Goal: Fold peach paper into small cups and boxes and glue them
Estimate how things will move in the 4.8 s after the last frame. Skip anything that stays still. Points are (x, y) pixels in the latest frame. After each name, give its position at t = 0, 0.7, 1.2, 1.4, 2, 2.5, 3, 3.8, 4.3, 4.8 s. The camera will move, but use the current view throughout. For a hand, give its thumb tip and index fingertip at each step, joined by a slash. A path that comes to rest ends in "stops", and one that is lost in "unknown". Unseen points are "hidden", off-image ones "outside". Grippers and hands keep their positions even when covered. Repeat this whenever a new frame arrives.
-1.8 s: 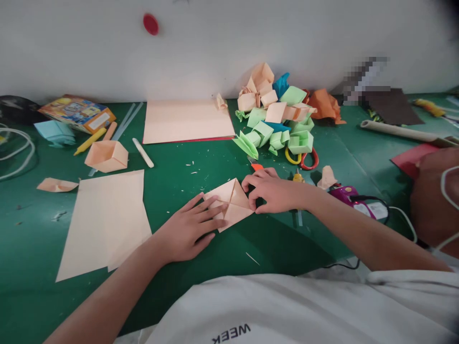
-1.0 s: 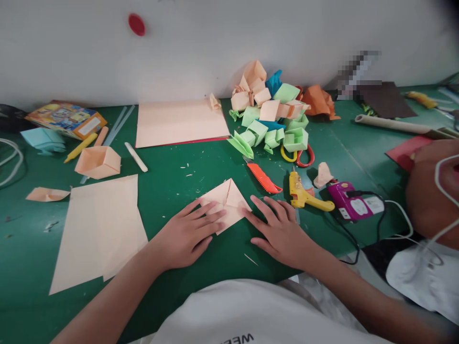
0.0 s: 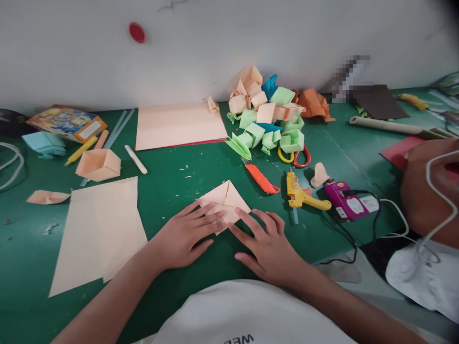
folded peach paper square: (224, 205) (222, 205) (213, 202) (209, 201) (207, 202) (205, 197) (207, 197) (214, 205) (218, 207) (219, 207)
left hand: (208, 239)/(227, 226) (208, 240)/(226, 228) (207, 229)/(218, 224) (202, 223)/(210, 222) (193, 224)/(200, 221) (192, 215)/(200, 211) (194, 210)/(196, 214) (201, 211)/(205, 207) (204, 215)/(208, 206) (202, 216)/(211, 208)
right hand: (239, 252)/(230, 228) (227, 237)/(216, 216) (219, 224)/(213, 195) (211, 222)/(209, 191) (228, 219)/(211, 192) (222, 208)/(210, 206) (221, 204)/(222, 209) (229, 204)/(223, 203) (236, 221)/(228, 214) (236, 216)/(229, 199)

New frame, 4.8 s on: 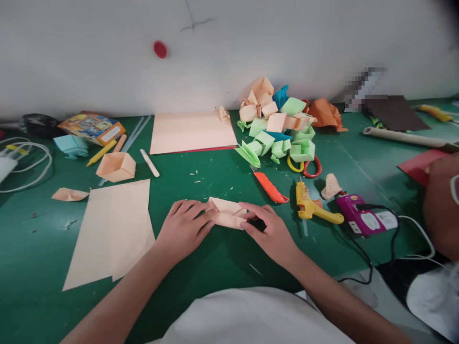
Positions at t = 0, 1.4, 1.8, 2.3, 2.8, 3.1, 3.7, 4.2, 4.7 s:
folded peach paper square: (227, 213) (226, 214) (225, 212) (218, 195) (218, 196) (217, 196) (216, 197) (213, 199) (213, 199)
left hand: (210, 221)/(219, 214) (211, 234)/(223, 222) (209, 225)/(224, 218) (206, 212)/(218, 203) (223, 228)/(221, 204) (225, 230)/(221, 204) (233, 237)/(219, 205) (199, 221)/(212, 211) (201, 232)/(213, 211)
right hand: (244, 223)/(238, 206) (248, 228)/(236, 221) (244, 225)/(237, 216) (247, 208)/(230, 199) (230, 230)/(231, 201) (229, 230)/(235, 198) (240, 217)/(235, 198) (233, 203)/(225, 196) (233, 208)/(223, 197)

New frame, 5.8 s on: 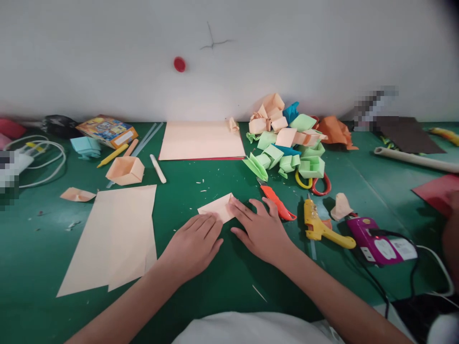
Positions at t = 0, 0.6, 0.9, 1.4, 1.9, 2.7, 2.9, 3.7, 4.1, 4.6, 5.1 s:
folded peach paper square: (218, 210) (215, 207) (217, 211) (219, 215) (224, 215) (223, 223) (223, 225) (224, 226) (226, 226) (216, 234) (214, 232)
left hand: (219, 237)/(222, 224) (219, 256)/(224, 222) (220, 260)/(224, 225) (214, 235)/(222, 228) (215, 219)/(220, 208) (208, 218)/(227, 205) (209, 218)/(226, 209) (214, 252)/(222, 228) (215, 243)/(222, 229) (203, 229)/(214, 218) (205, 228)/(216, 220)
right hand: (235, 226)/(230, 205) (224, 253)/(219, 216) (233, 241)/(229, 210) (236, 230)/(230, 218) (244, 228)/(233, 220) (240, 222)/(230, 204) (239, 220)/(229, 212) (251, 237)/(233, 225) (246, 235)/(233, 227) (234, 229)/(223, 223) (228, 233)/(217, 223)

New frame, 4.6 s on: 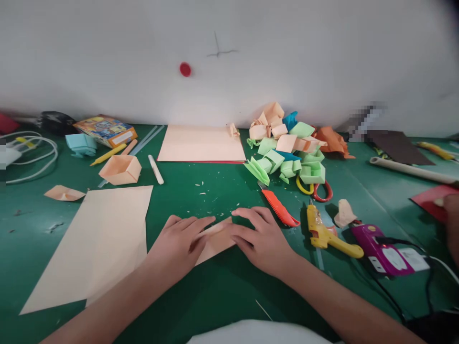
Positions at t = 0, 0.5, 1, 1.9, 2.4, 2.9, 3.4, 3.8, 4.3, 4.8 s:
folded peach paper square: (216, 239) (213, 237) (215, 233) (217, 231) (217, 229) (218, 231) (219, 230) (220, 223) (224, 218) (217, 209)
left hand: (202, 233)/(214, 221) (204, 231)/(216, 223) (197, 232)/(207, 219) (206, 256)/(212, 239) (201, 240)/(204, 228) (202, 245)/(211, 237) (208, 255)/(213, 242) (207, 244)/(217, 239) (207, 221)/(212, 215) (209, 225)/(215, 220)
right hand: (235, 234)/(223, 227) (229, 238)/(217, 227) (239, 224)/(233, 233) (225, 273)/(222, 240) (232, 264)/(226, 242) (232, 265)/(224, 240) (238, 250)/(225, 240) (237, 241)/(227, 240) (243, 224)/(248, 232) (237, 210)/(242, 216)

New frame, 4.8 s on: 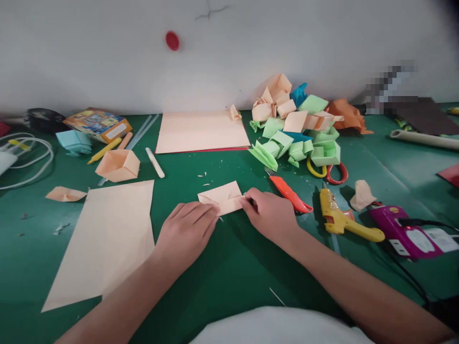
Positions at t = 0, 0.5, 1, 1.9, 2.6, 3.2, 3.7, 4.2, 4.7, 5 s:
folded peach paper square: (222, 200) (220, 199) (221, 199) (222, 199) (219, 197) (220, 199) (225, 207) (231, 207) stops
left hand: (214, 218)/(220, 211) (211, 215)/(217, 207) (211, 222)/(222, 215) (223, 250)/(226, 213) (229, 248)/(222, 215) (218, 200)/(211, 182) (215, 202)/(220, 194) (215, 203)/(219, 210) (215, 211)/(222, 207) (212, 220)/(222, 212)
right hand: (242, 199)/(248, 205) (238, 200)/(251, 207) (240, 201)/(250, 206) (247, 200)/(242, 195) (222, 244)/(222, 206) (234, 239)/(223, 207) (238, 193)/(235, 193) (245, 197)/(236, 195) (253, 210)/(238, 205) (257, 216)/(240, 209)

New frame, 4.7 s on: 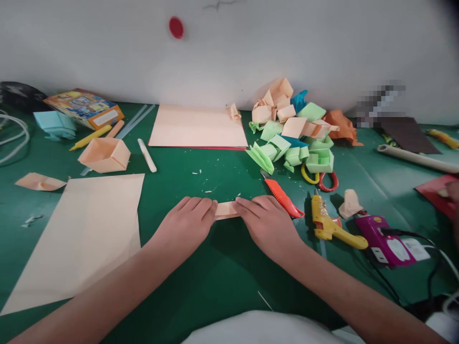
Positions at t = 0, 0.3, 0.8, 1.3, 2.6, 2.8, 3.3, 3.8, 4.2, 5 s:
folded peach paper square: (225, 210) (225, 211) (223, 207) (221, 217) (221, 227) (221, 229) (222, 230) (218, 225) (229, 221) (229, 225)
left hand: (208, 211)/(216, 207) (205, 220)/(215, 213) (223, 246)/(217, 216) (204, 224)/(213, 208) (211, 251)/(225, 238) (207, 245)/(215, 242) (206, 238)/(210, 242) (189, 225)/(211, 212) (186, 218)/(203, 215) (200, 221)/(206, 225)
right hand: (248, 212)/(232, 206) (251, 219)/(234, 210) (222, 244)/(216, 210) (244, 214)/(233, 205) (239, 228)/(227, 232) (237, 228)/(230, 237) (237, 226)/(234, 239) (228, 223)/(226, 228) (251, 216)/(245, 221) (242, 210)/(240, 201)

